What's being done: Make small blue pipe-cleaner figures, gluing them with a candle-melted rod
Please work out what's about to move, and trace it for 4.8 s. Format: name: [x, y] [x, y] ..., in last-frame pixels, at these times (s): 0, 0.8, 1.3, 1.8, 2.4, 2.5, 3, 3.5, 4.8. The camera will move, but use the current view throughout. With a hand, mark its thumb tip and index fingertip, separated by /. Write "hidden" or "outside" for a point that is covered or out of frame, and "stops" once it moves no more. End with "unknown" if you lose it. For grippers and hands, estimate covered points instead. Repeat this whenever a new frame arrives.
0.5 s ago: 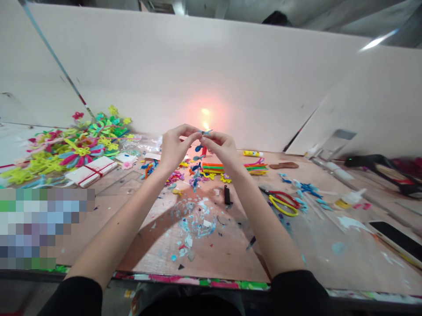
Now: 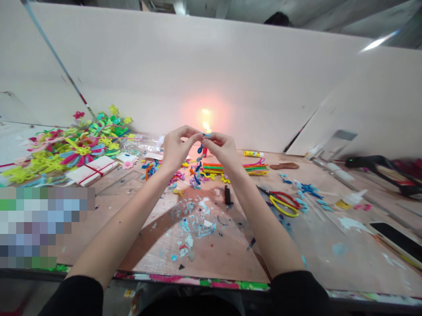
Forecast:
string of small blue fish figures: [198, 162] [198, 161] [200, 159] [208, 152] [212, 153] [214, 155] [226, 158] [229, 149] [227, 150]
left hand: [201, 135]/[201, 137] [197, 129]/[203, 129] [204, 112]/[212, 110] [210, 92]/[222, 91] [208, 70]/[218, 65] [200, 59]/[208, 51] [152, 9]/[160, 10] outside [231, 101]/[227, 108]
right hand: [201, 139]/[202, 143] [207, 134]/[208, 139] [210, 134]/[211, 139] [226, 117]/[221, 119] [217, 103]/[215, 109] [219, 108]/[218, 113] [234, 113]/[230, 119] [241, 93]/[235, 103] [233, 108]/[229, 116]

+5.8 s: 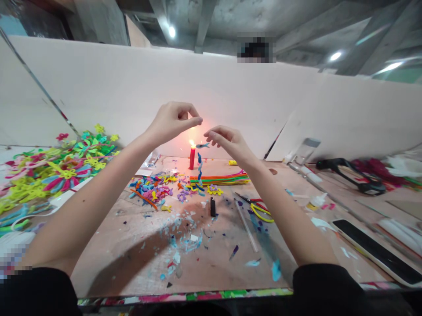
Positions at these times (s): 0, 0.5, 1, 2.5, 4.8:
string of small blue fish figures: [200, 167] [188, 160] [191, 160] [192, 160] [185, 171]
left hand: [200, 121]/[198, 126] [196, 104]/[193, 110] [193, 98]/[192, 105] [196, 100]/[193, 106] [187, 126]/[185, 128]
right hand: [208, 133]/[204, 138] [196, 156]/[188, 149] [194, 147]/[194, 149] [196, 156]/[196, 158] [268, 204]/[273, 205]

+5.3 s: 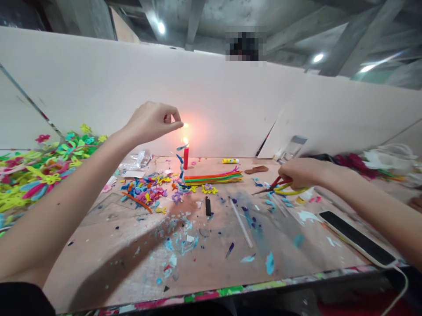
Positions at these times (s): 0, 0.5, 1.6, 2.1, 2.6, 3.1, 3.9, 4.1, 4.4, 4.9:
string of small blue fish figures: [181, 169] [178, 174] [182, 173] [184, 173] [189, 178] stops
scissors with red and yellow handles: [277, 188] [274, 168] [275, 174] [244, 161] [218, 152] stops
left hand: [181, 124]/[178, 126] [182, 125]/[180, 126] [184, 128]/[182, 130] [184, 128]/[183, 129] [190, 129]/[189, 131] [195, 130]/[193, 132] stops
right hand: [288, 178]/[294, 183] [277, 173]/[268, 173] [277, 183]/[275, 174] [245, 166]/[240, 158] [216, 157]/[218, 150] [211, 157]/[218, 155] [209, 158]/[225, 155] stops

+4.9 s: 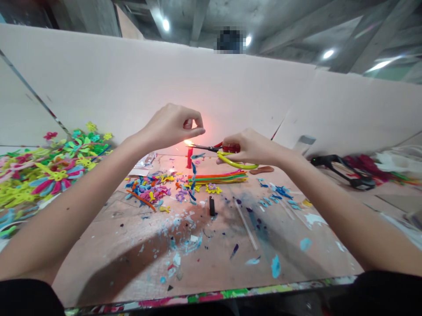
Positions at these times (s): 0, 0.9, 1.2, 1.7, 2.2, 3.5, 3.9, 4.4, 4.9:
string of small blue fish figures: [193, 178] [186, 210] [186, 210] [186, 210] [186, 210] [192, 200] [197, 192] [202, 194] [204, 186]
scissors with red and yellow handles: [223, 152] [230, 164] [238, 181] [231, 198] [227, 201] stops
left hand: [201, 130]/[199, 132] [186, 117]/[185, 120] [167, 114]/[165, 117] [133, 99]/[126, 102] [155, 165]/[155, 161] [180, 195]/[183, 195] [192, 182]/[193, 176] [198, 179]/[197, 177] [197, 151]/[200, 150]
right hand: [218, 158]/[231, 157] [227, 168]/[234, 166] [235, 185]/[241, 184] [232, 198]/[235, 195] [220, 199]/[219, 200] [193, 188]/[195, 189] [200, 179]/[201, 180] [202, 179]/[203, 180] [204, 170]/[205, 171]

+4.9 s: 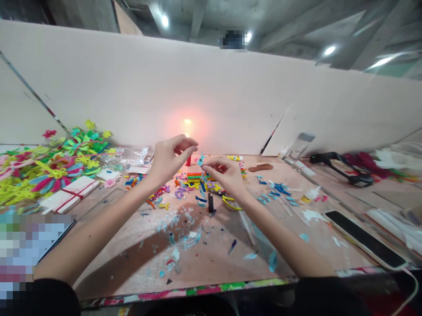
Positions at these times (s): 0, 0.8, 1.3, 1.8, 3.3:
string of small blue fish figures: [202, 183] [212, 178] [209, 178] [195, 158] [214, 162]
left hand: [195, 148]/[198, 147] [200, 152]/[197, 151] [203, 159]/[199, 157] [199, 134]/[205, 128] [216, 122]/[221, 117]
right hand: [202, 166]/[203, 167] [209, 154]/[210, 158] [209, 158]/[209, 160] [221, 150]/[216, 153] [218, 131]/[218, 135]

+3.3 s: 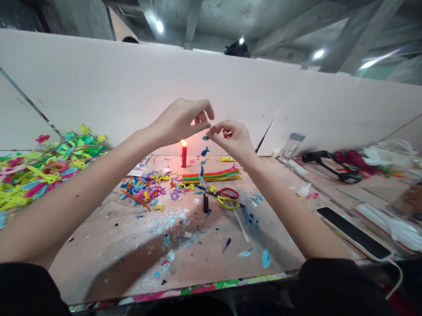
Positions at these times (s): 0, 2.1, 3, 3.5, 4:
string of small blue fish figures: [204, 162] [276, 205] stops
left hand: [206, 124]/[211, 120] [172, 213]/[175, 214] [171, 213]/[174, 215] [142, 181]/[143, 182] [162, 201]/[160, 200]
right hand: [209, 133]/[208, 136] [286, 172]/[286, 171] [247, 179]/[246, 181] [223, 209]/[226, 215] [215, 215]/[214, 219]

